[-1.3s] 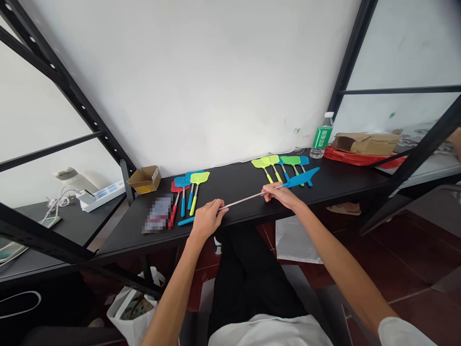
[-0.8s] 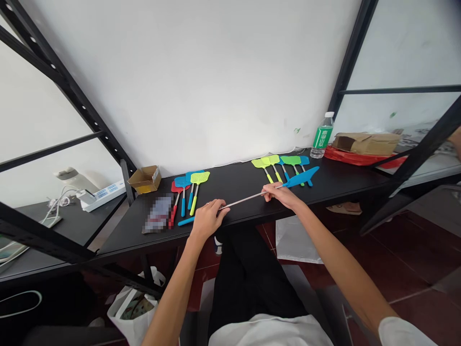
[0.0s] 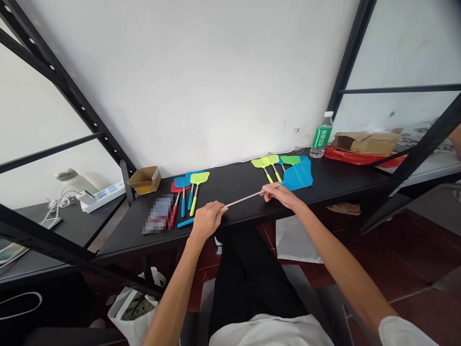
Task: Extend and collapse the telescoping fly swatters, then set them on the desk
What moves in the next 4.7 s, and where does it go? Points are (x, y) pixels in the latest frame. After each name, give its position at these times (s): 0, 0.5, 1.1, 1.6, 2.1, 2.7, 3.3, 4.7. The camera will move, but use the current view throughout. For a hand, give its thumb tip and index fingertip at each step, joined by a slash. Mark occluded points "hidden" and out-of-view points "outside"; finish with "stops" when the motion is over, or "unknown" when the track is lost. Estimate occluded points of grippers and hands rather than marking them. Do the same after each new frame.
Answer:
left hand: (225, 207)/(225, 210) (225, 207)/(222, 212) (224, 207)/(223, 210) (225, 208)/(225, 209) (225, 207)/(224, 207) (226, 209)/(227, 205) (227, 208)/(226, 204) (226, 208)/(226, 200)

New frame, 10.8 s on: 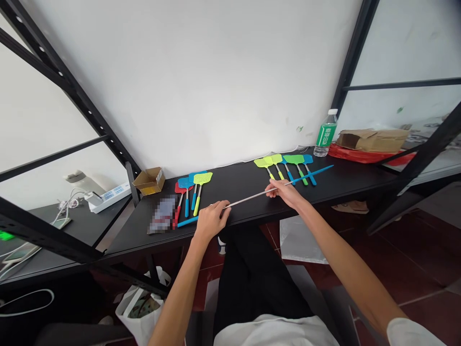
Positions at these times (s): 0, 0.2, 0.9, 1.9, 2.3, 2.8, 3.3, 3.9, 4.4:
blue telescoping fly swatter: (255, 195) (256, 197) (256, 197) (263, 197) (265, 196) (263, 196) (264, 196) (256, 197) (253, 201)
left hand: (229, 209)/(229, 205) (230, 209)/(231, 206) (228, 209)/(228, 210) (230, 210)/(229, 213) (230, 210)/(229, 213) (230, 209)/(230, 211) (229, 209)/(230, 210) (221, 209)/(221, 211) (213, 217)/(212, 216)
right hand: (269, 179)/(266, 191) (265, 187)/(265, 199) (266, 190)/(267, 200) (274, 189)/(274, 198) (276, 189)/(278, 199) stops

